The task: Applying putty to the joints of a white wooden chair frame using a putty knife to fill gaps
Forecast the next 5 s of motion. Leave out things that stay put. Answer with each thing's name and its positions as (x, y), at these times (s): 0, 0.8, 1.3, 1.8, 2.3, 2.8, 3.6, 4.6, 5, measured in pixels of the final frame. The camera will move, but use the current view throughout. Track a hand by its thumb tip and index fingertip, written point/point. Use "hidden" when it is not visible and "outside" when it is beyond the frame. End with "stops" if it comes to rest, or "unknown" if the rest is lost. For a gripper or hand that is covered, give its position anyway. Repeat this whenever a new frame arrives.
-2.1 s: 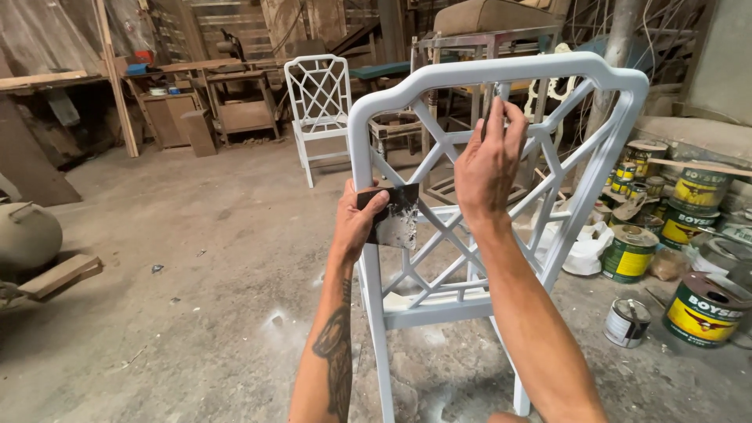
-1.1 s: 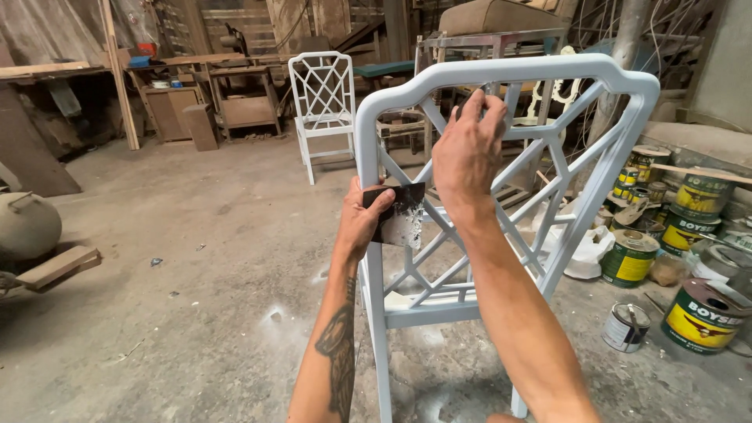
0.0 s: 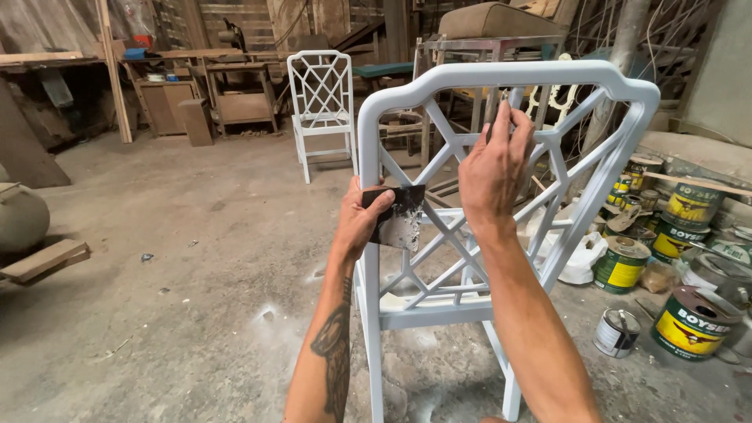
wide black scraper blade with putty: (397, 216) (397, 216) (395, 216) (428, 275) (457, 299) (389, 212) (393, 200) stops
small narrow putty knife: (493, 122) (483, 102) (536, 195) (513, 298) (511, 305) (576, 205) (599, 119) stops
left hand: (395, 196)/(396, 195) (394, 194)/(395, 193) (394, 196)/(394, 196) (407, 260)/(409, 251) (447, 280)/(448, 270) (383, 201)/(377, 202) (383, 180)/(383, 182) stops
right hand: (492, 127)/(503, 102) (470, 119)/(480, 98) (544, 206)/(535, 192) (516, 310)/(511, 288) (528, 334)/(499, 302) (576, 212)/(575, 188) (590, 135)/(593, 106) stops

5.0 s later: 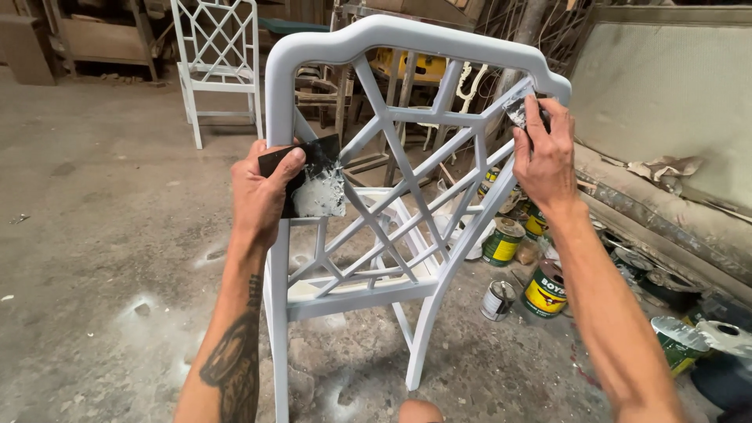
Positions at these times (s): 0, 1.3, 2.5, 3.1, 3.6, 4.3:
wide black scraper blade with putty: (309, 179) (344, 280) (363, 287) (372, 277) (391, 272) (384, 255)
small narrow putty knife: (525, 110) (449, 267) (446, 297) (447, 295) (443, 300) (432, 305)
left hand: (299, 155)/(299, 154) (317, 260)/(318, 251) (338, 265)/(336, 262) (357, 257)/(352, 253) (378, 261)/(378, 247) (371, 251)/(373, 237)
right hand: (519, 124)/(524, 94) (448, 282)/(440, 253) (442, 306)/(436, 276) (442, 306)/(439, 274) (439, 313)/(436, 281) (430, 315)/(421, 291)

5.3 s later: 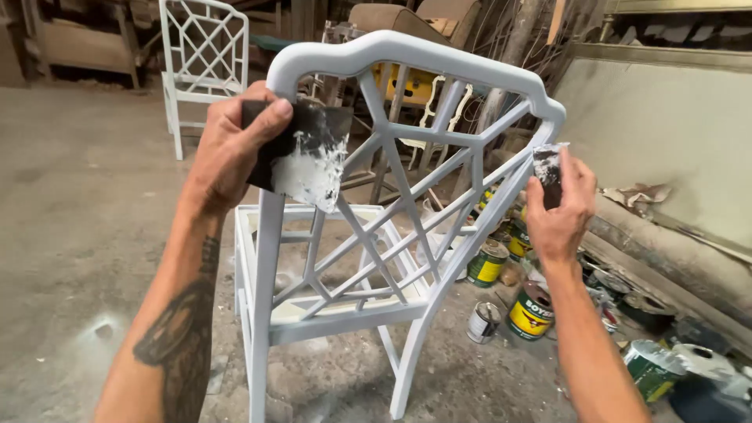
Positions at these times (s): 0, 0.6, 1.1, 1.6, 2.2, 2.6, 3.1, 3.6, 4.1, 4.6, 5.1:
wide black scraper blade with putty: (303, 153) (309, 178) (309, 172) (309, 173) (310, 172) (310, 172) (310, 185) (380, 292) (285, 204) (306, 207) (303, 207)
small narrow putty knife: (548, 170) (555, 120) (536, 104) (546, 109) (541, 103) (547, 107) (504, 177) (430, 296) (496, 191) (455, 310) (528, 148)
left hand: (292, 108)/(282, 131) (290, 145)/(290, 157) (288, 144)/(292, 159) (288, 146)/(291, 159) (288, 146)/(291, 159) (288, 145)/(291, 159) (289, 153)/(287, 167) (364, 266)/(360, 253) (263, 174)/(242, 166) (297, 178)/(294, 187) (290, 180)/(288, 189)
right hand: (533, 180)/(563, 149) (546, 126)/(561, 121) (540, 108)/(546, 113) (550, 113)/(547, 119) (543, 103)/(548, 110) (549, 108)/(552, 115) (501, 174)/(507, 170) (415, 280)/(414, 264) (490, 205)/(497, 184) (441, 324)/(449, 302) (513, 167)/(531, 136)

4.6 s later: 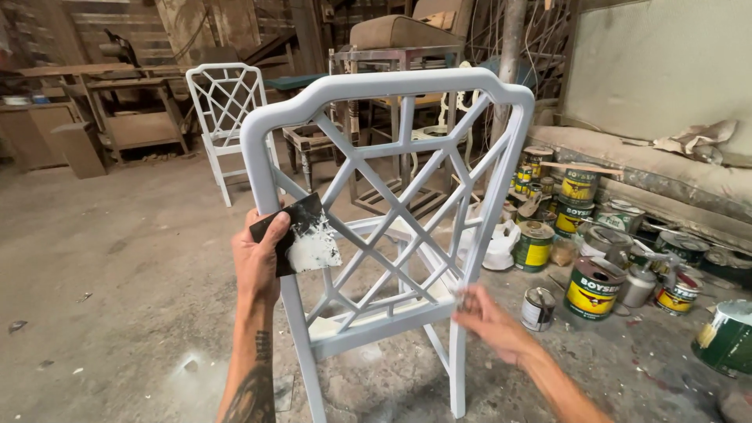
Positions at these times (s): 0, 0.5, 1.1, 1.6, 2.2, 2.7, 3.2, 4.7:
small narrow putty knife: (465, 301) (493, 139) (485, 114) (481, 112) (486, 113) (485, 123) (477, 113) (473, 115)
right hand: (452, 316)/(459, 294) (485, 158)/(492, 128) (482, 130)/(480, 103) (481, 127)/(477, 101) (483, 129)/(484, 99) (479, 137)/(481, 107) (475, 131)/(475, 101) (472, 134)/(472, 102)

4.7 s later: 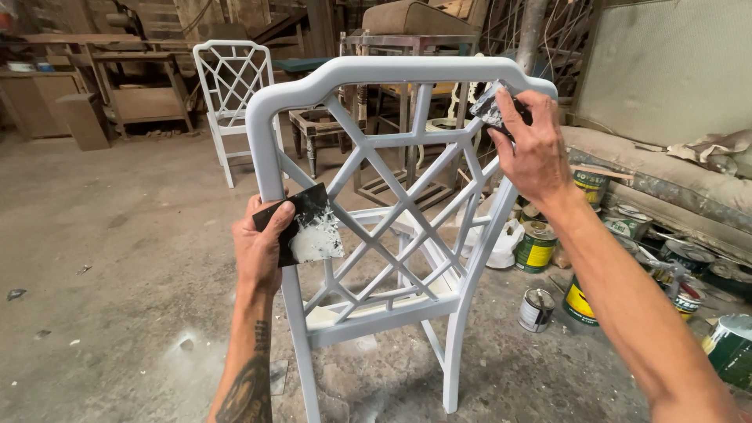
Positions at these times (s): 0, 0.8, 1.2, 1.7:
wide black scraper blade with putty: (304, 227) (304, 226) (364, 272) (387, 289)
small narrow putty knife: (496, 106) (497, 171) (474, 264) (448, 293)
left hand: (292, 207)/(293, 209) (289, 207)/(290, 206) (332, 260)/(335, 253) (370, 275)/(375, 262)
right hand: (493, 127)/(497, 91) (484, 190)/(498, 157) (465, 279)/(464, 245) (444, 315)/(436, 283)

